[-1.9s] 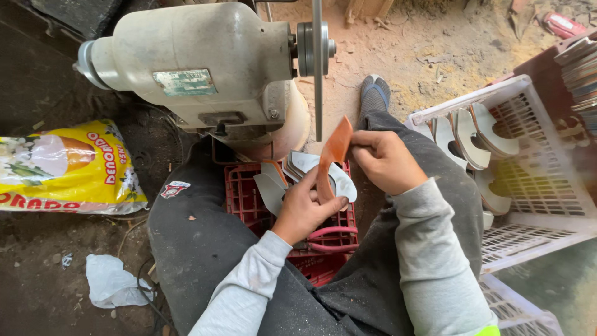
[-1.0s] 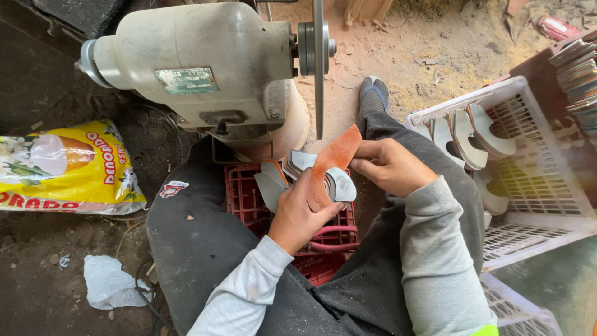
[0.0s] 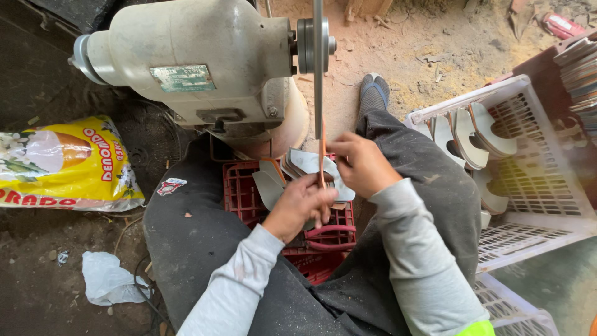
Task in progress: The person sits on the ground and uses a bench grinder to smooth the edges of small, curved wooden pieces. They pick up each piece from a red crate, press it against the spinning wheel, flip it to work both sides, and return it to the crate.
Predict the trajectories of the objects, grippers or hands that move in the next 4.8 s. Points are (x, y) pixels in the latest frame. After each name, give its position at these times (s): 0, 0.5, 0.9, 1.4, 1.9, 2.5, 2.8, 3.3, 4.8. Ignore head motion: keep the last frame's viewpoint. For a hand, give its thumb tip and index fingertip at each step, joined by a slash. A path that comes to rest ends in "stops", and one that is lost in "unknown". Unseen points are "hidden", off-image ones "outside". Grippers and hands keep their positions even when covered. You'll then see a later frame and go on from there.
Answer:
orange curved piece: (323, 151) (350, 162) (331, 138) (322, 158) (325, 148) (340, 158) (326, 136) (326, 151) (324, 156)
left hand: (336, 194)/(334, 182) (339, 204)/(341, 176) (340, 182)/(338, 163) (331, 197)/(332, 177) (332, 162)/(336, 152) (328, 202)/(324, 173) (332, 162)/(334, 151) (337, 205)/(334, 187) (330, 177)/(338, 167)
right hand: (339, 161)/(324, 144) (355, 153)/(345, 146) (337, 132)/(329, 118) (345, 156)/(327, 133) (342, 131)/(327, 106) (356, 157)/(344, 148) (340, 128)/(328, 100) (342, 168)/(328, 137) (347, 149)/(328, 128)

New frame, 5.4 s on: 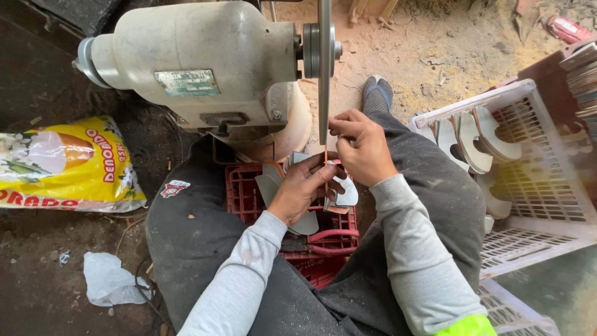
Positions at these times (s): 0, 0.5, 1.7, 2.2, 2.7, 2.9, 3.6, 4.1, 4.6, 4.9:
orange curved piece: (326, 155) (326, 158) (319, 176) (322, 187) (319, 176) (305, 180) (332, 177) stops
gray curved piece: (268, 190) (268, 190) (268, 190) (268, 190) (268, 190) (268, 190) (276, 214) (327, 205) (336, 145) (328, 143)
left hand: (332, 167)/(342, 159) (339, 194)/(332, 171) (317, 199)/(306, 168) (312, 198)/(302, 160) (281, 177)/(270, 155) (270, 170)/(258, 150) (278, 172)/(267, 153) (317, 196)/(330, 205) (340, 187)/(344, 173) (335, 162)/(338, 162)
right hand: (345, 136)/(328, 119) (356, 153)/(342, 147) (368, 150)/(350, 142) (347, 179)/(344, 171) (343, 173)/(342, 162) (335, 181)/(331, 163) (292, 239)/(291, 211) (357, 185)/(346, 180) (340, 141)/(345, 113) (336, 124)/(331, 103)

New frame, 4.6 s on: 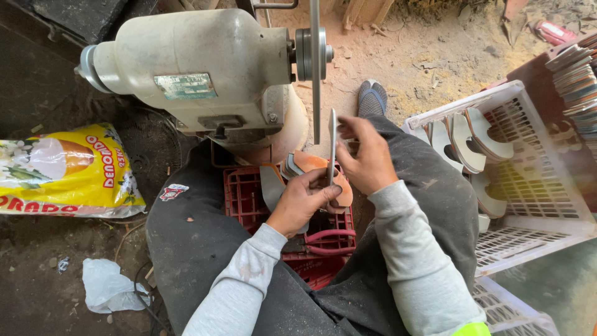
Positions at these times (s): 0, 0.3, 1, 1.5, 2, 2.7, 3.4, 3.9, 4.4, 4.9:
gray curved piece: (332, 147) (324, 145) (334, 151) (324, 148) (335, 151) (328, 158) (328, 147) (359, 182) (344, 151) (322, 144)
left hand: (337, 188)/(341, 174) (331, 164)/(335, 164) (335, 190)/(328, 166) (330, 162)/(330, 173) (336, 194)/(332, 172) (336, 198)/(337, 194) (332, 163)/(334, 167) (375, 235)/(354, 221) (351, 198)/(340, 161) (329, 167)/(334, 149)
right hand: (336, 143)/(340, 116) (332, 127)/(326, 106) (348, 148)/(337, 135) (336, 132)/(321, 109) (348, 151)/(336, 139) (341, 160)/(323, 138) (342, 140)/(326, 109) (361, 193)/(346, 170) (356, 138)/(349, 135) (342, 141)/(322, 113)

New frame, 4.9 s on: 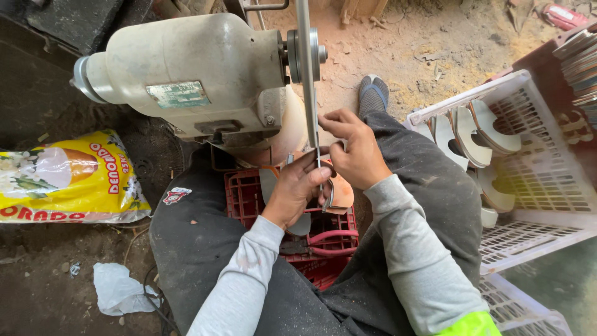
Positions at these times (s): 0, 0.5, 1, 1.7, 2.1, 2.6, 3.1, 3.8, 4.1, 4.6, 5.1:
gray curved piece: (317, 149) (327, 152) (317, 159) (313, 162) (318, 162) (314, 152) (326, 176) (317, 173) (309, 175) (337, 185) (337, 185)
gray curved piece: (268, 189) (268, 189) (268, 189) (268, 189) (268, 189) (268, 189) (268, 189) (268, 189) (268, 189) (262, 208) (304, 195)
left hand: (326, 171)/(331, 152) (341, 191)/(338, 171) (336, 202)/(333, 175) (321, 175)/(329, 171) (333, 205)/(323, 173) (333, 194)/(326, 163) (335, 218)/(308, 175) (324, 209)/(322, 202) (279, 183)/(275, 179) (264, 174)/(259, 169) (300, 198)/(297, 187)
right hand: (339, 144)/(318, 116) (349, 149)/(331, 136) (343, 165)/(324, 146) (331, 147)/(316, 126) (344, 162)/(330, 157) (340, 157)/(321, 144) (371, 148)/(352, 139) (337, 164)/(325, 155) (321, 166)/(310, 151) (278, 231)/(279, 215) (310, 209)/(315, 189)

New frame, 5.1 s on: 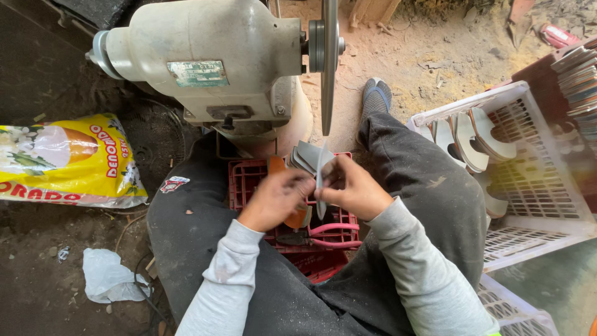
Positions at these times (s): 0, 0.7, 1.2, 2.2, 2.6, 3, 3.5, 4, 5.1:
gray curved piece: (321, 177) (349, 154) (333, 134) (333, 135) (335, 152) (334, 136) (335, 148) (357, 182) (330, 146)
left hand: (311, 184)/(307, 175) (337, 196)/(330, 168) (342, 157)/(340, 144) (341, 158)/(340, 146) (334, 198)/(332, 172) (343, 164)/(342, 150) (342, 180)/(342, 170) (361, 215)/(345, 182) (334, 178)/(339, 169)
right hand: (320, 196)/(325, 177) (351, 146)/(356, 138) (350, 117)/(336, 95) (350, 122)/(335, 92) (355, 155)/(338, 144) (348, 126)/(337, 105) (349, 144)/(334, 118) (368, 174)/(360, 158) (352, 150)/(331, 129)

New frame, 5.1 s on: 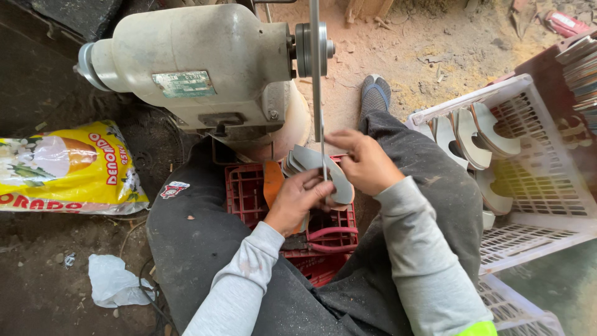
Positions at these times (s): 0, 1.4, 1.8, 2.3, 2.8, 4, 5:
gray curved piece: (324, 154) (324, 154) (330, 153) (324, 152) (332, 159) (350, 156) (321, 148)
left hand: (330, 186)/(335, 175) (327, 169)/(334, 162) (334, 192)/(325, 166) (331, 194)/(317, 167) (337, 201)/(321, 174) (337, 194)/(315, 158) (329, 169)/(333, 167)
right hand: (347, 157)/(325, 135) (342, 139)/(325, 120) (352, 152)/(338, 149) (345, 158)/(326, 154) (366, 147)/(348, 145) (354, 157)/(360, 146) (335, 144)/(319, 115)

